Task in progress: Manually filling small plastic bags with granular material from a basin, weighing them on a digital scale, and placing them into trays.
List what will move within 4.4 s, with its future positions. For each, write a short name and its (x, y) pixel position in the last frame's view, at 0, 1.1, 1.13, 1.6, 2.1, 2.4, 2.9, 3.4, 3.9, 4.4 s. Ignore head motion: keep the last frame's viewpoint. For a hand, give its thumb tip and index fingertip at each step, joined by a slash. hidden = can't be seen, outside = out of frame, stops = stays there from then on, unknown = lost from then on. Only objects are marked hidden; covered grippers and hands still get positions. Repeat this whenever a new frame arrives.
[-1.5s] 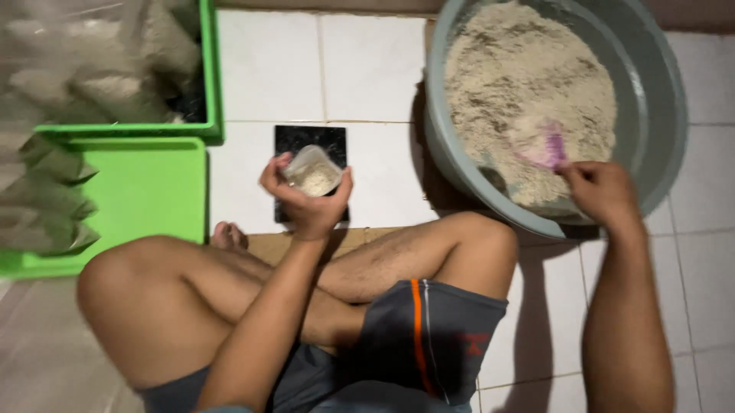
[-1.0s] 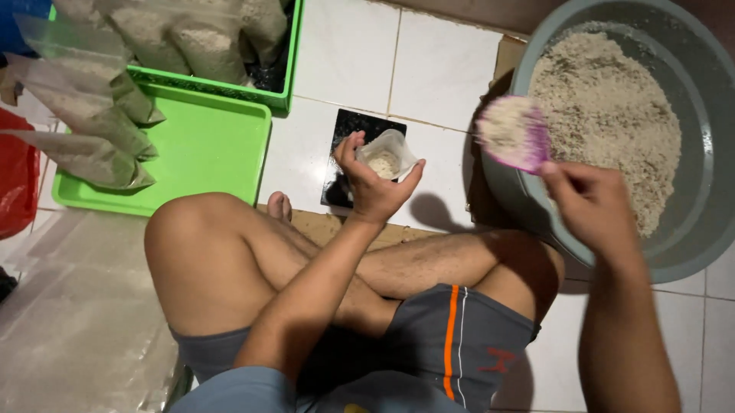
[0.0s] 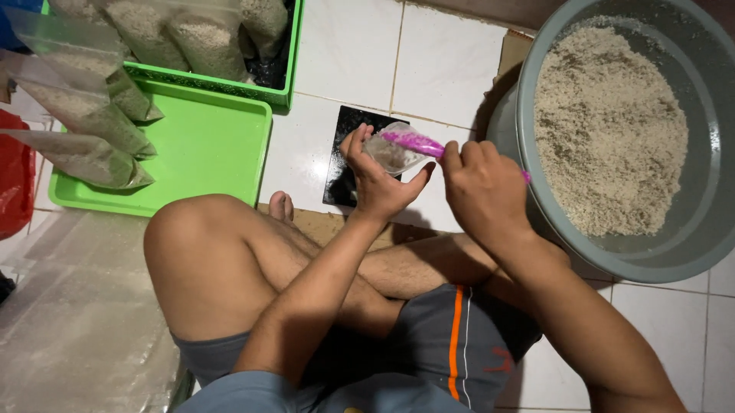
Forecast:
purple plastic scoop: (418, 143) (556, 134) (556, 134) (595, 140) (556, 117) (452, 124) (436, 130) (429, 135) (585, 143) (562, 147)
left hand: (430, 164)/(361, 126) (396, 171)/(347, 135) (395, 171)/(347, 136) (389, 166)/(351, 136) (381, 165)/(357, 133) (361, 141)/(343, 124) (362, 136)/(347, 120) (362, 136)/(350, 121) (378, 144)/(347, 126) (375, 148)/(349, 127)
right hand: (458, 159)/(454, 149) (568, 154)/(566, 152) (567, 154)/(565, 153) (611, 160)/(608, 159) (580, 147)/(579, 141) (489, 149)/(484, 137) (470, 148)/(466, 136) (482, 155)/(471, 144) (605, 167)/(599, 167) (574, 166)/(571, 170)

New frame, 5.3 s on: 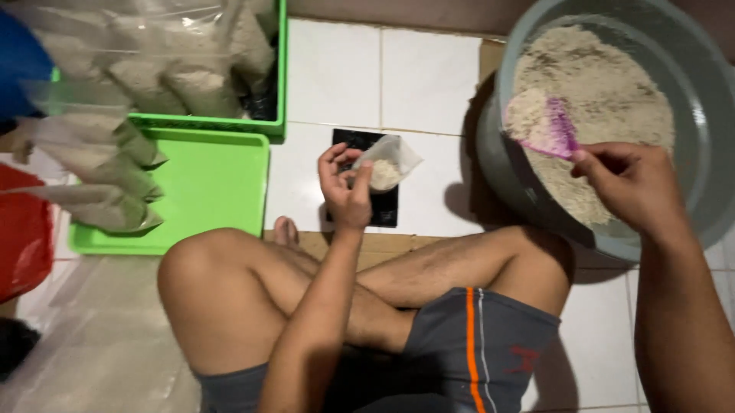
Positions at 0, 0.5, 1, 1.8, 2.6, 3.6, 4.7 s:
purple plastic scoop: (547, 127) (420, 142) (420, 153) (543, 129) (588, 120) (418, 149) (553, 189)
left hand: (365, 163)/(344, 146) (368, 155)/(341, 147) (366, 154)/(340, 147) (325, 162)/(333, 151) (336, 160)/(332, 152) (346, 158)/(339, 147) (354, 176)/(351, 145)
right hand: (574, 154)/(571, 163) (454, 162)/(450, 153) (459, 168)/(457, 164) (558, 156)/(557, 149) (616, 149)/(612, 143) (454, 173)/(448, 158) (577, 196)/(582, 192)

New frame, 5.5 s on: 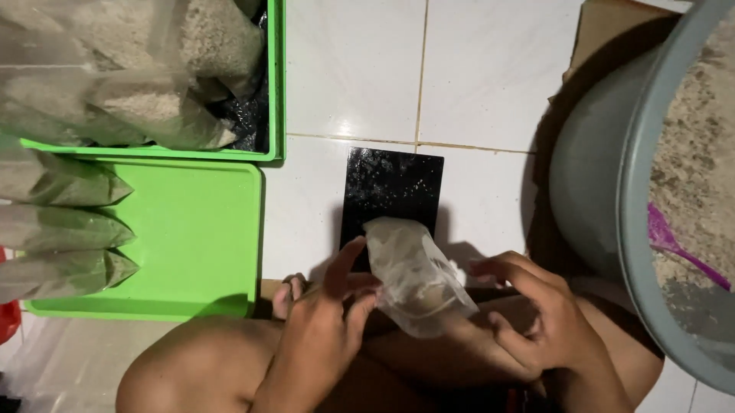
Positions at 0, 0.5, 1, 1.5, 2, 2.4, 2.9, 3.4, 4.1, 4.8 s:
small clear zip bag of granules: (413, 279) (424, 279) (413, 266) (431, 256) (415, 257) (427, 257) (417, 246) (410, 248) (410, 237) (407, 233)
left hand: (376, 300)/(359, 244) (382, 280)/(369, 214) (388, 261)/(370, 200) (393, 255)/(377, 196) (390, 255)/(378, 199) (382, 252)/(383, 203) (376, 243)/(379, 198) (369, 239)/(362, 219) (371, 233)/(368, 207) (364, 236)/(362, 209)
right hand: (491, 308)/(475, 278) (471, 306)/(449, 264) (441, 267)/(434, 263) (478, 261)/(480, 224) (452, 267)/(440, 255) (488, 270)/(490, 225) (455, 243)/(459, 244) (456, 241)/(458, 244) (460, 217)/(456, 220) (454, 220)/(451, 225)

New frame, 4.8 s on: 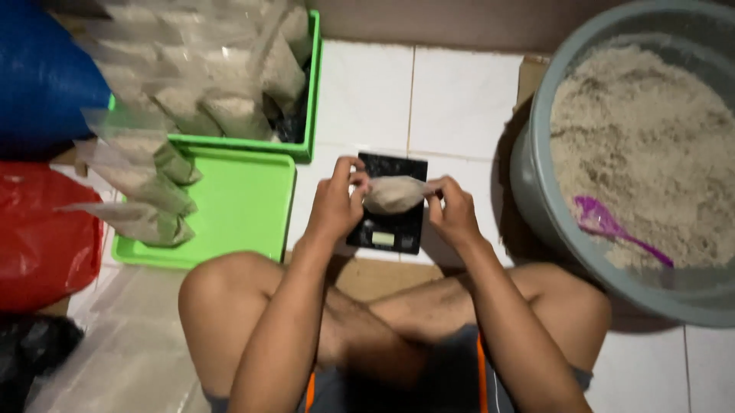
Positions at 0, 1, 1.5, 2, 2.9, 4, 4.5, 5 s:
left hand: (364, 192)/(362, 168) (401, 196)/(375, 145) (401, 194)/(360, 140) (403, 195)/(372, 150) (362, 188)/(363, 149) (368, 189)/(359, 153) (364, 189)/(361, 154) (369, 192)/(368, 160)
right hand: (432, 192)/(429, 192) (423, 191)/(426, 183) (420, 183)/(419, 182) (420, 177)/(423, 174) (424, 186)/(426, 182) stops

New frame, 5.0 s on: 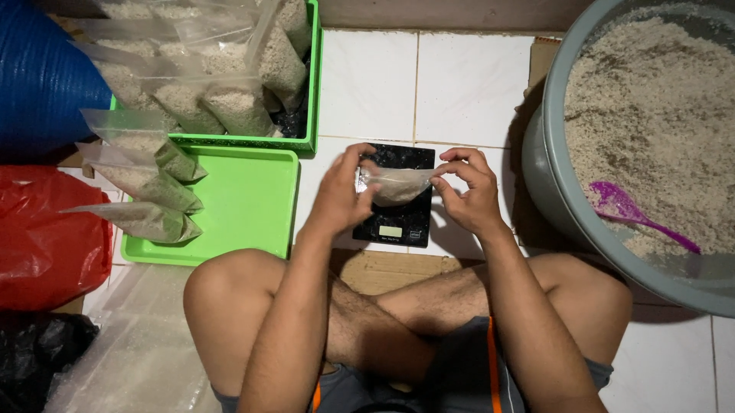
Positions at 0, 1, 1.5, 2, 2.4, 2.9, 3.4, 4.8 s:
left hand: (376, 186)/(373, 152) (375, 181)/(369, 155) (376, 187)/(374, 148) (389, 190)/(384, 148) (394, 191)/(388, 144) (389, 193)/(384, 141) (384, 193)/(369, 128) (393, 189)/(375, 130)
right hand: (434, 177)/(436, 176) (432, 178)/(434, 176) (433, 179)/(435, 177) (415, 188)/(418, 178) (405, 189)/(407, 179) (404, 190)/(408, 178) (403, 189)/(409, 180) (418, 186)/(423, 181)

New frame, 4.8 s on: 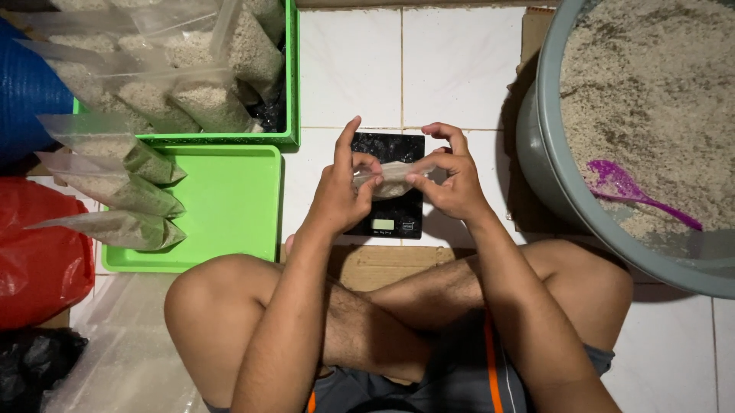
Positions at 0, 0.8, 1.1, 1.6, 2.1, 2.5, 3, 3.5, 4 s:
small clear zip bag of granules: (393, 180) (391, 181) (394, 178) (395, 179) (398, 184) (535, 152) outside outside outside
left hand: (379, 182)/(356, 120) (375, 186)/(363, 124) (370, 184)/(366, 134) (369, 184)/(369, 144) (386, 180)/(377, 153) (440, 127)/(393, 90) (694, 85)/(702, 98) outside/(727, 71) (668, 197)/(694, 97)
right hand: (406, 177)/(411, 171) (393, 182)/(399, 174) (409, 177)/(419, 169) (411, 188)/(419, 158) (411, 181)/(413, 167) (598, 119)/(614, 114) outside outside outside

